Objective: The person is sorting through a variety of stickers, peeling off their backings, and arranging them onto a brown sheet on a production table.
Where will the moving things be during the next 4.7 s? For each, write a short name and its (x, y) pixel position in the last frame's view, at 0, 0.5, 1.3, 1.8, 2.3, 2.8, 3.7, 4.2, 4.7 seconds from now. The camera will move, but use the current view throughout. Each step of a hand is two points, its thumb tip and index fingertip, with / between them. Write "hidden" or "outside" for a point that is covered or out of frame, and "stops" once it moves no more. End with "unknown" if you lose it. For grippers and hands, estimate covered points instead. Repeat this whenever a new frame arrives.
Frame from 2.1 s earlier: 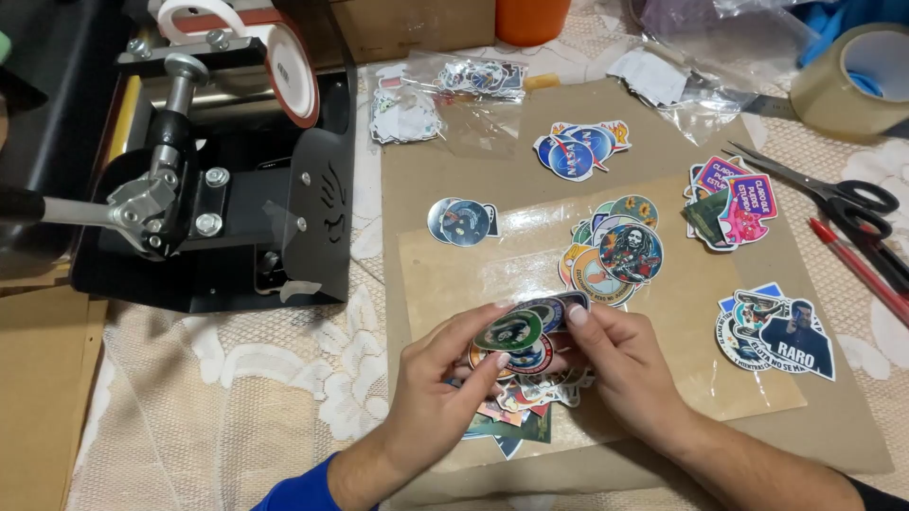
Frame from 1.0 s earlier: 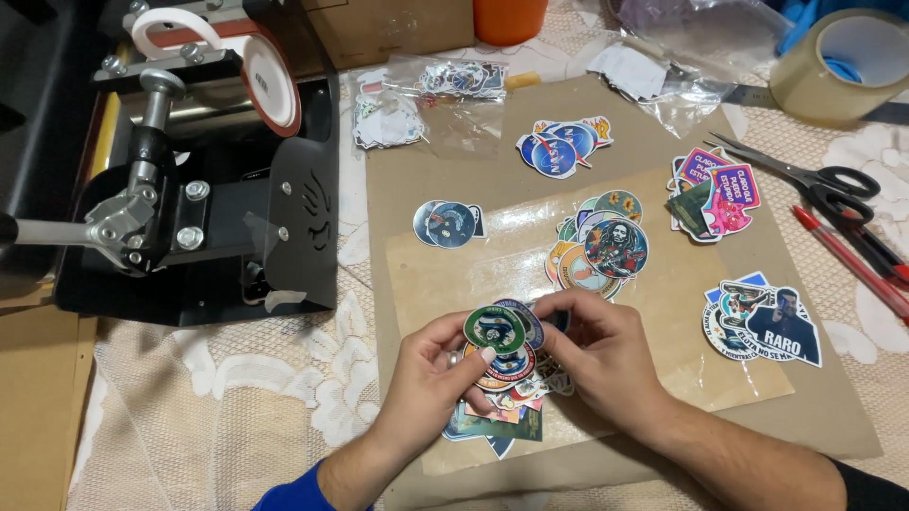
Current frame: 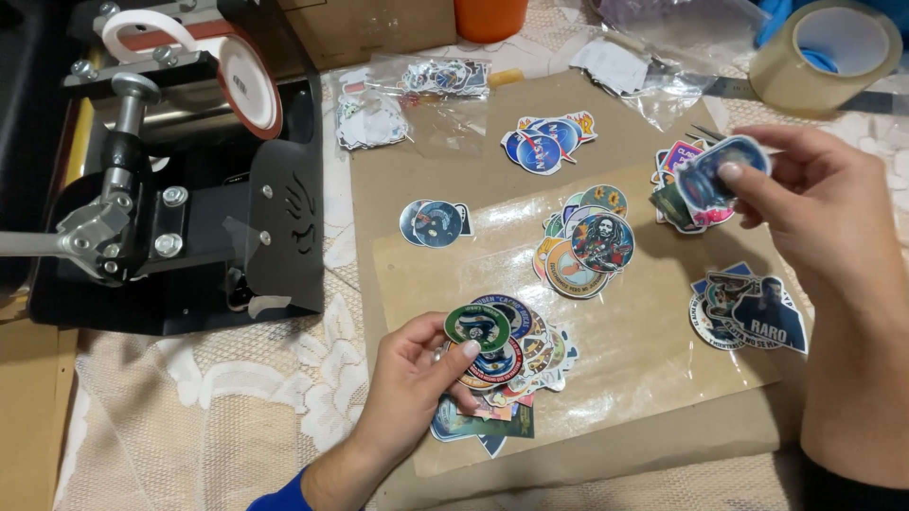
bunch of round badge stickers, green one on top: (486, 336) (498, 346) (604, 361) (792, 307) (813, 326) stops
dark blue jar-shaped sticker: (721, 173) (665, 195) stops
round black and white badge sticker: hidden hidden (485, 349) (465, 361) (471, 357) (461, 368) hidden hidden hidden
round sticker with yellow lion and crossbones: (537, 352) (537, 352) (537, 352) (537, 352) (537, 352) (525, 315) (504, 332) (483, 367) (498, 325)
left hand: (475, 348)/(480, 332) (486, 356)/(489, 335) (478, 349)/(474, 316) (468, 368)/(472, 312) (466, 391)/(481, 308) (470, 378)/(451, 352) (486, 365)/(495, 359) (491, 361)/(490, 344) (471, 345)/(474, 292)
right hand: (724, 166)/(733, 132) (549, 314)/(559, 271) (607, 354)/(597, 328) (789, 300)/(797, 254) (547, 385)/(550, 296) (545, 304)/(551, 307) (523, 330)/(527, 344) (498, 381)/(506, 396) (514, 337)/(501, 334)

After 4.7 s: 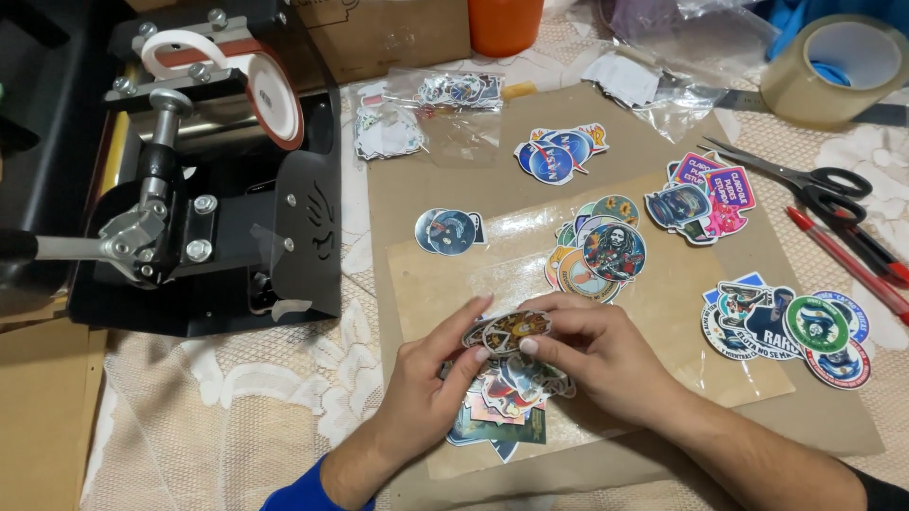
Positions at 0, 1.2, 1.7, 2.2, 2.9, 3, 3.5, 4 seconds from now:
round sticker with yellow lion and crossbones: (508, 332) (611, 240) stops
pale green and yellow cartoon sticker: hidden (530, 358) (528, 365) (534, 327) (520, 411) (516, 416) (521, 415) (631, 205)
round navy sticker with orange cartoon face: hidden hidden (528, 372) (516, 345) (484, 315) stops
green alien head sticker: hidden (499, 334) (497, 351) (482, 329) (448, 303) stops
left hand: (482, 352)/(486, 299) (512, 388)/(518, 334) (523, 400)/(512, 318) (491, 360)/(493, 313) (468, 330)/(460, 294) (465, 329)/(458, 303) (461, 323)/(461, 302) (463, 328)/(465, 307)
right hand: (525, 344)/(512, 341) (544, 376)/(536, 337) (542, 357)/(530, 352) (553, 319)/(539, 306) (534, 417)/(517, 363) (527, 431)/(513, 388) (547, 422)/(543, 389) (631, 230)/(661, 191)

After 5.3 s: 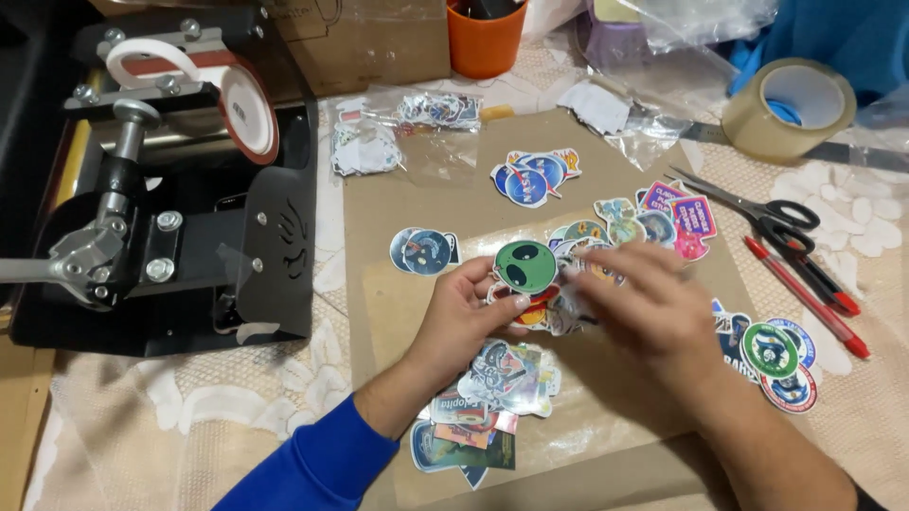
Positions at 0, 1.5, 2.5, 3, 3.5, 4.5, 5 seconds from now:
round navy sticker with orange cartoon face: (585, 258) hidden (618, 267) stops
green alien head sticker: (524, 265) (671, 233) stops
straw hat skull sticker: (528, 301) (526, 284) (529, 291) (533, 283) (542, 285) (535, 292) (543, 303)
grey and white picture sticker: hidden (581, 294) (581, 291) (581, 293) hidden hidden (598, 279)
left hand: (530, 301)/(528, 266) (524, 292)/(524, 263) (534, 302)/(511, 259) (519, 283)/(550, 289) (527, 299)/(534, 287) (538, 313)/(545, 304) (531, 300)/(523, 303)
right hand: (579, 298)/(575, 272) (558, 322)/(555, 267) (558, 328)/(554, 292) (545, 329)/(563, 270) (548, 320)/(566, 283) (561, 309)/(558, 303) (575, 297)/(570, 290)

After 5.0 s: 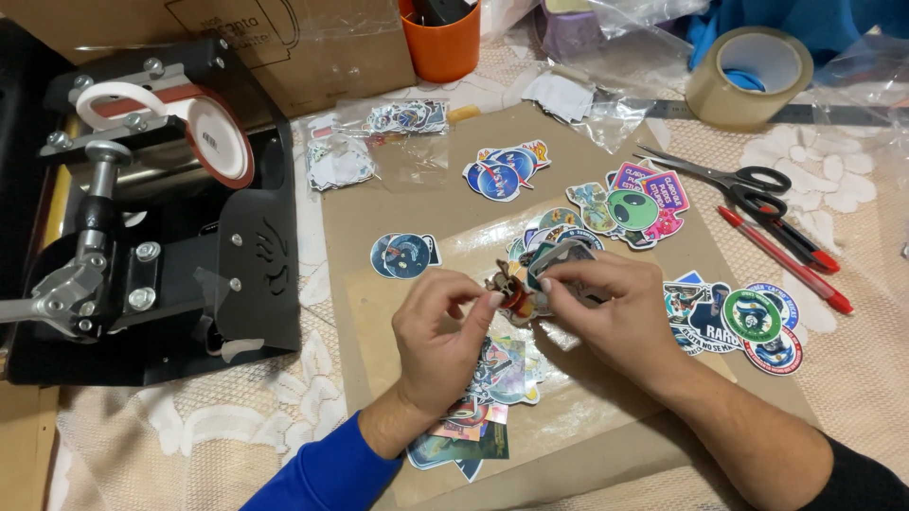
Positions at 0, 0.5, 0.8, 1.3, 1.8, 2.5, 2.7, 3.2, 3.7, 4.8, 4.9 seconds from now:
straw hat skull sticker: (513, 291) (515, 299) (517, 301) (489, 273) (502, 417) stops
grey and white picture sticker: (562, 261) (573, 250) (589, 240) (605, 222) (548, 269) (522, 281) (529, 287) (638, 226) (542, 281) (541, 280) (546, 272)
teal robot sticker: hidden (538, 265) (553, 250) (576, 229) (524, 276) (511, 300) (519, 306) (529, 307) (539, 308) (544, 293) (521, 301)
left hand: (495, 288)/(488, 291) (498, 279)/(493, 249) (530, 334)/(511, 274) (506, 297)/(475, 230) (527, 318)/(520, 294) (510, 305)/(516, 300) (519, 312)/(522, 311) (508, 302)/(506, 266) (547, 332)/(540, 311) (520, 310)/(532, 299) (532, 316)/(531, 318)
right hand: (543, 282)/(537, 275) (559, 272)/(586, 184) (579, 252)/(586, 196) (610, 221)/(612, 195) (545, 280)/(551, 223) (513, 326)/(516, 249) (517, 326)/(515, 242) (656, 222)/(619, 179) (549, 297)/(542, 222) (552, 281)/(526, 257) (533, 303)/(509, 269)

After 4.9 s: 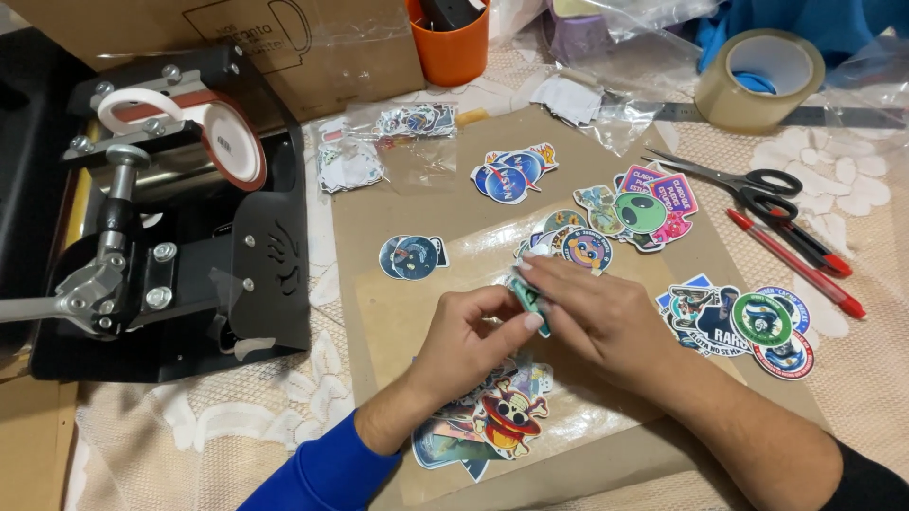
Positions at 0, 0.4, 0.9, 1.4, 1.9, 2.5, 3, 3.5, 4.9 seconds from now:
straw hat skull sticker: (510, 419) (510, 419) (510, 419) (510, 419) (510, 410) (535, 292) (525, 313) (516, 339) (512, 300)
grey and white picture sticker: (554, 273) (575, 243) (612, 211) stops
teal robot sticker: (528, 301) (533, 283) (507, 276) stops
left hand: (540, 317)/(538, 318) (518, 302)/(514, 319) (497, 344)/(496, 303) (476, 398)/(491, 341) (471, 389)/(489, 348) (483, 398)/(499, 332) (509, 296)/(508, 288) (510, 299)/(517, 283) (546, 342)/(517, 289)
right hand: (540, 304)/(517, 269) (580, 260)/(569, 228) (547, 324)/(535, 299) (526, 420)/(520, 347) (528, 444)/(514, 372) (545, 296)/(547, 240) (543, 311)/(531, 302) (553, 317)/(530, 323) (542, 311)/(544, 311)

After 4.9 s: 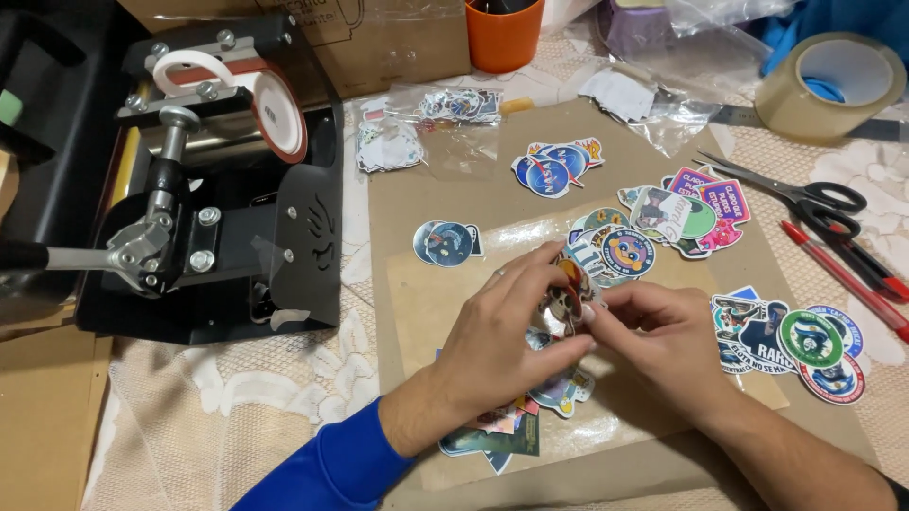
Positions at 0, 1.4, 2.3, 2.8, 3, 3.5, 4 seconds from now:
straw hat skull sticker: (565, 294) (559, 276) (546, 265) (541, 262) (526, 246) (526, 245) (538, 278)
Powerpuff girl sticker: (574, 288) (574, 282) (577, 275) (579, 274) (593, 262) (604, 261) (611, 268)
left hand: (594, 340)/(566, 284) (540, 284)/(545, 285) (528, 274)/(531, 280) (522, 269)/(524, 276) (504, 255)/(506, 263) (504, 256)/(507, 262) (521, 282)/(517, 268)
right hand: (585, 309)/(586, 309) (585, 300)/(586, 313) (587, 295)/(590, 310) (591, 291)/(598, 310) (604, 284)/(612, 301) (613, 281)/(621, 296) (625, 289)/(628, 302)

